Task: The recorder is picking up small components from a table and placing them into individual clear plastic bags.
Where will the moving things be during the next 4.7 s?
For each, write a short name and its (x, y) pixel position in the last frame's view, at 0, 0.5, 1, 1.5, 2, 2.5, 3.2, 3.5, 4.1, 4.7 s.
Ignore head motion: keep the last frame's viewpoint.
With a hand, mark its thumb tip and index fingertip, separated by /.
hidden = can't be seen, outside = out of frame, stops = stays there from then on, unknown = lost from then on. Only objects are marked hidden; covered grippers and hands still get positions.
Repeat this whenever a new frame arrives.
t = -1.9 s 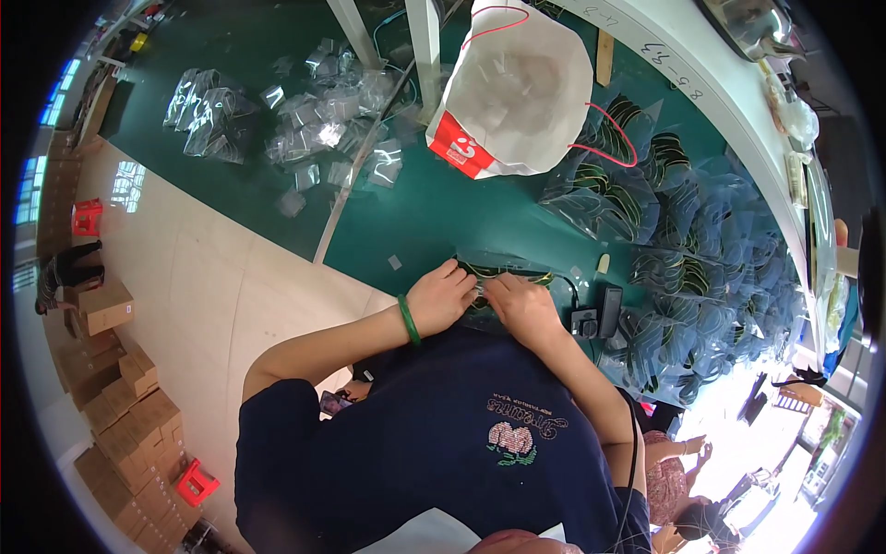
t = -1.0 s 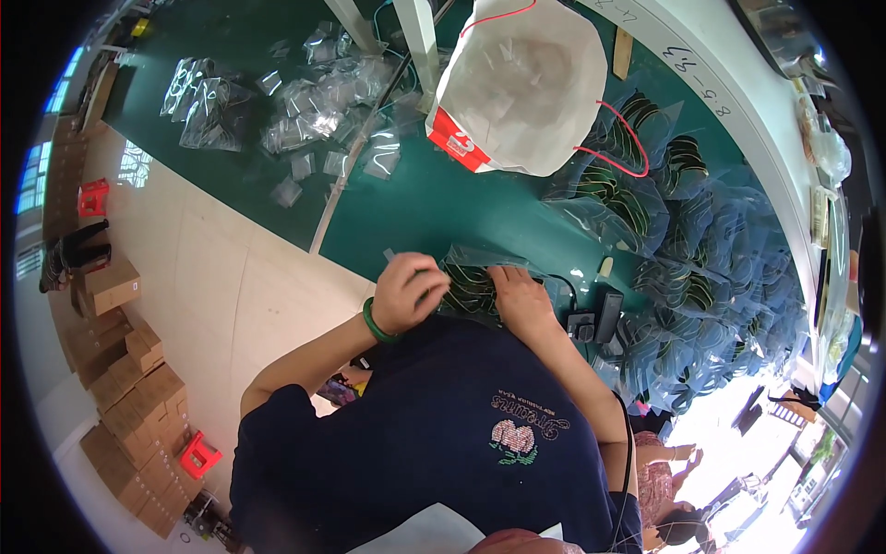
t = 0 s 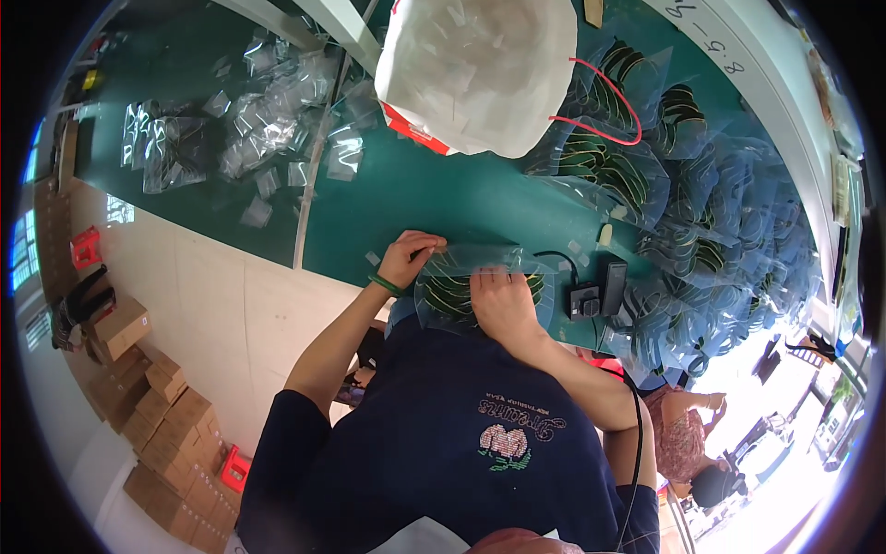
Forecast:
clear bag of black and green curved strips: (483, 291) (483, 286) (487, 287) (486, 291) (495, 289) (496, 286) (511, 285) (514, 281) (538, 280) (536, 280)
left hand: (432, 250)/(441, 243) (431, 249)/(442, 242) (435, 256)/(445, 246) (435, 256)/(446, 244) (444, 257)/(455, 244) (453, 260)/(462, 250) (456, 263)/(466, 251) stops
right hand: (483, 293)/(484, 276) (484, 286)/(478, 269) (478, 296)/(469, 277) (473, 290)/(470, 271) (468, 294)/(472, 274) (474, 300)/(483, 279) (500, 269)/(494, 267) (471, 264)/(470, 264) (499, 268)/(508, 267) (490, 277)/(500, 268)

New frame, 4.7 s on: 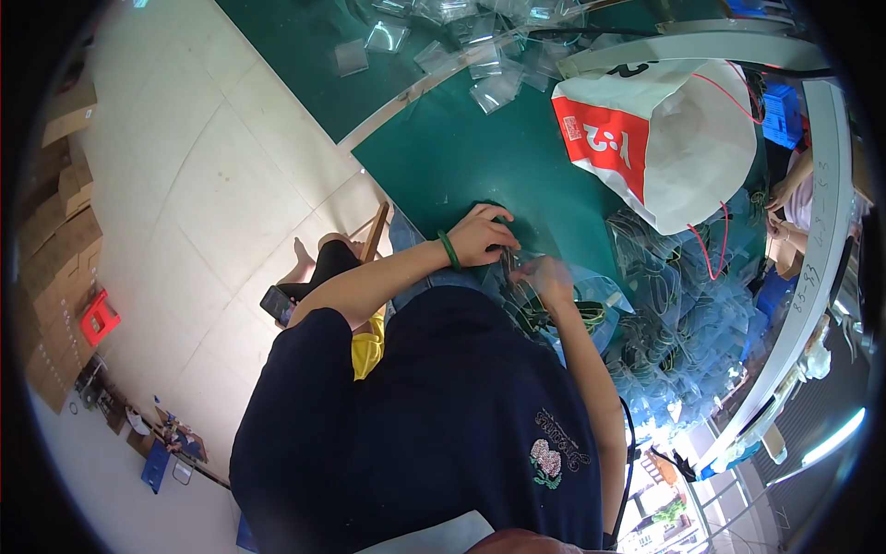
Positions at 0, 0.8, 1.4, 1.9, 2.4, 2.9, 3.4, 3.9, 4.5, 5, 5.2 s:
clear bag of black and green curved strips: (556, 305) (556, 304) (550, 300) (552, 301) (551, 300) (550, 296) (549, 298) (547, 286) (548, 249) (560, 264) (560, 264)
left hand: (497, 253)/(516, 249) (497, 257)/(514, 251) (495, 257)/(511, 251) (496, 259)/(510, 252) (496, 260)/(511, 252) (494, 261)/(513, 248) (491, 266)/(513, 251) (494, 252)/(511, 242) (439, 76)/(436, 55) (488, 76)/(484, 44) (459, 96)/(458, 68)
right hand: (514, 277)/(524, 273) (514, 271)/(526, 273) (548, 271)/(547, 285) (541, 268)/(547, 281) (563, 269)/(554, 271) (541, 294)/(554, 267) (528, 297)/(549, 293) (532, 283)/(549, 284) (554, 254)/(572, 238) (679, 253)/(683, 235) (667, 149)/(667, 143)

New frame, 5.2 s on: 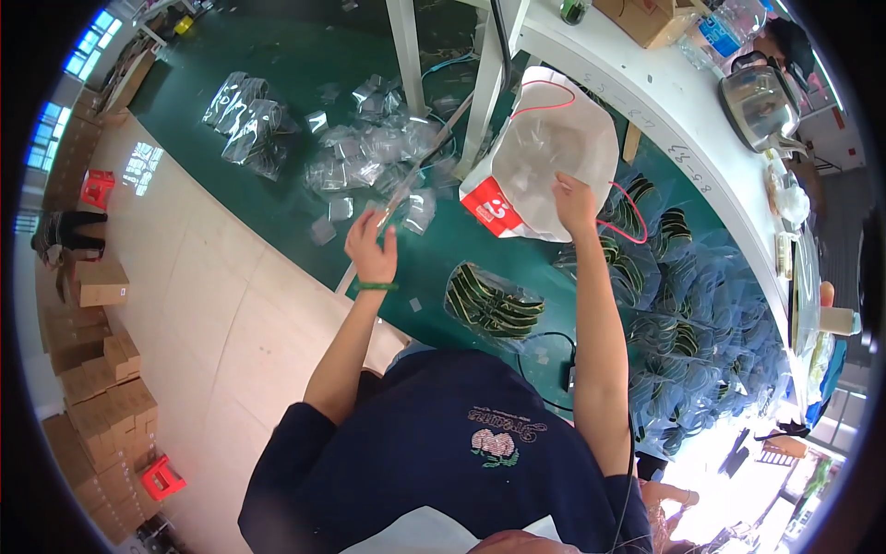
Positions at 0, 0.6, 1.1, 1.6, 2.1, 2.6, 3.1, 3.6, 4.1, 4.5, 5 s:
clear bag of black and green curved strips: (493, 303) (493, 303) (493, 303) (493, 303) (493, 303) (498, 307) (500, 307) (510, 313) (512, 299) (506, 289) (489, 289)
small clear plastic packet: hidden (577, 210) (543, 292) (520, 333) (512, 323) (509, 324) hidden hidden hidden hidden hidden
left hand: (393, 231)/(384, 213) (460, 232)/(457, 203) (519, 299)/(529, 286) (503, 327)/(506, 313) (493, 308)/(498, 298) (490, 324)/(491, 313) (500, 321)/(504, 304) (492, 329)/(495, 303) (495, 316)/(500, 302) (488, 308)/(489, 297) (490, 308)/(486, 290)
right hand: (553, 181)/(556, 176) (573, 215)/(579, 212) (557, 307)/(577, 294) (532, 342)/(541, 324) (535, 346)/(536, 334) (532, 343)/(533, 334) (533, 352)/(533, 341) (496, 334)/(517, 307) (480, 321)/(516, 287) (475, 316)/(514, 282) (468, 323)/(499, 290)

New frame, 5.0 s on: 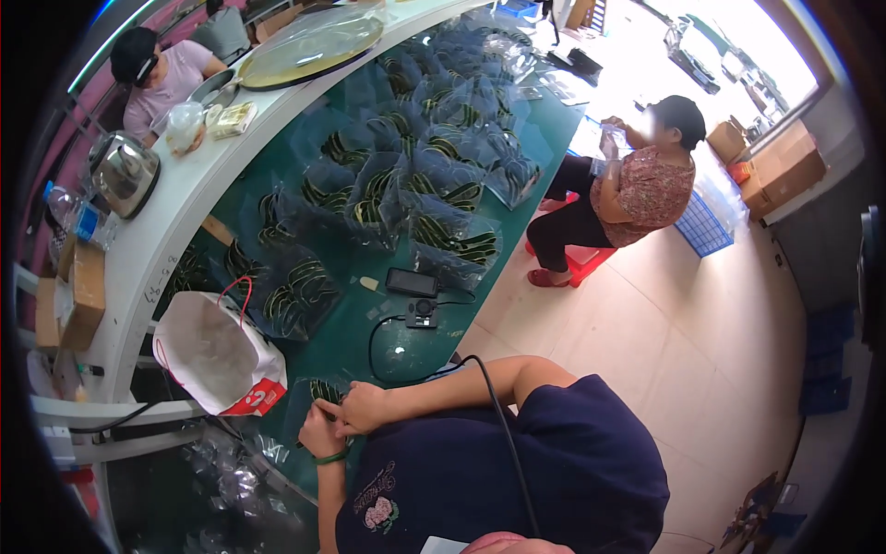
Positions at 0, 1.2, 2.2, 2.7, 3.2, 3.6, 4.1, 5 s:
clear bag of black and green curved strips: (321, 406) (301, 417) (302, 401) (310, 394) (309, 394) (311, 392) (311, 391) (295, 404)
left hand: (339, 406)/(323, 408) (325, 436)/(322, 430) (353, 429)/(342, 421) (345, 427)/(340, 425) (342, 429)/(339, 428) (342, 432)/(338, 427) (343, 421)/(336, 416) (349, 430)/(338, 425)
right hand: (339, 437)/(318, 401) (373, 390)/(361, 393) (364, 400)/(338, 401) (360, 400)/(341, 403) (354, 405)/(343, 408) (354, 399)/(336, 402) (354, 400)/(345, 401) (373, 401)/(351, 406)

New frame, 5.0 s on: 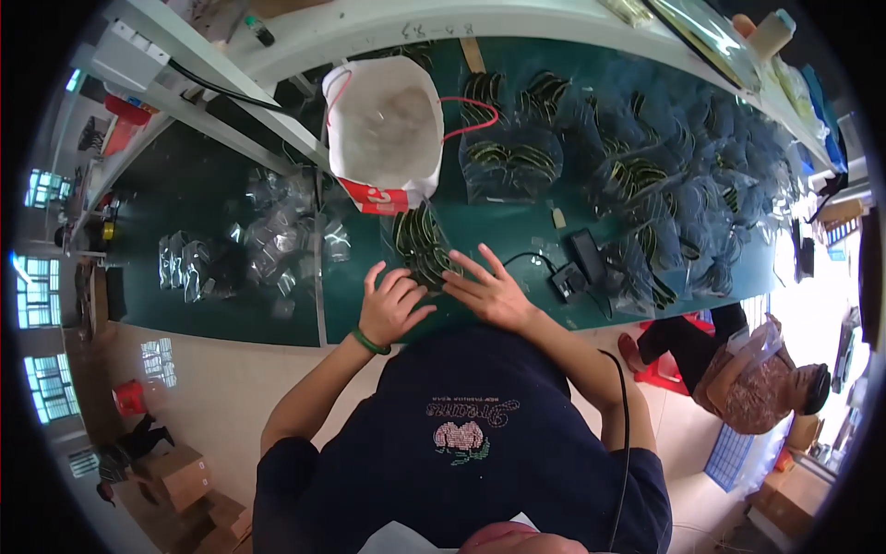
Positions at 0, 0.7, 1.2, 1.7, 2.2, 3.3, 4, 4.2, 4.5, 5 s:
clear bag of black and green curved strips: (422, 247) (440, 253) (470, 254) (469, 250) (471, 251) (455, 250) (457, 263) (463, 281) stops
left hand: (425, 305)/(422, 293) (415, 282)/(407, 278) (445, 300)/(445, 292) (447, 288)/(450, 284) (453, 293)/(459, 288) (449, 314)/(453, 305) (421, 253)/(428, 225) (434, 269)/(424, 268) (440, 265)/(428, 261) (451, 312)/(468, 292)
right hand: (467, 305)/(448, 291) (455, 274)/(438, 245) (478, 306)/(473, 298) (482, 296)/(474, 283) (479, 299)/(473, 285) (483, 312)/(474, 300) (467, 306)/(471, 303) (496, 307)/(501, 307) (495, 306)/(494, 289) (474, 324)/(469, 295)

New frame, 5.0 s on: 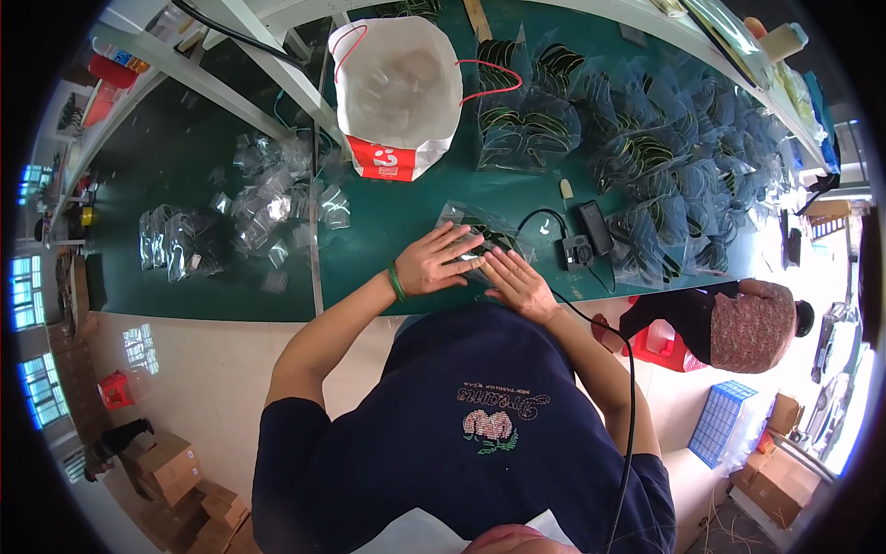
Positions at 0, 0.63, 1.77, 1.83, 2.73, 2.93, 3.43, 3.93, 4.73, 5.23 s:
clear bag of black and green curved strips: (480, 245) (481, 244) (464, 230) (462, 233) (459, 237) (457, 239) (453, 240) (447, 247) stops
left hand: (466, 280)/(486, 259) (454, 270)/(475, 254) (452, 266)/(467, 241) (452, 265)/(466, 241) (449, 266)/(452, 242) (448, 262)/(452, 240) (436, 259)/(438, 247) (443, 268)/(444, 250) (462, 280)/(451, 250) (458, 280)/(415, 244)
right hand: (488, 292)/(485, 261) (489, 289)/(483, 261) (474, 185)/(474, 172) (466, 193)/(463, 183) (480, 206)/(471, 190) (482, 208)/(472, 184) (489, 244)/(469, 215) (481, 259)/(455, 238) (479, 265)/(454, 248) (461, 256)/(443, 229)

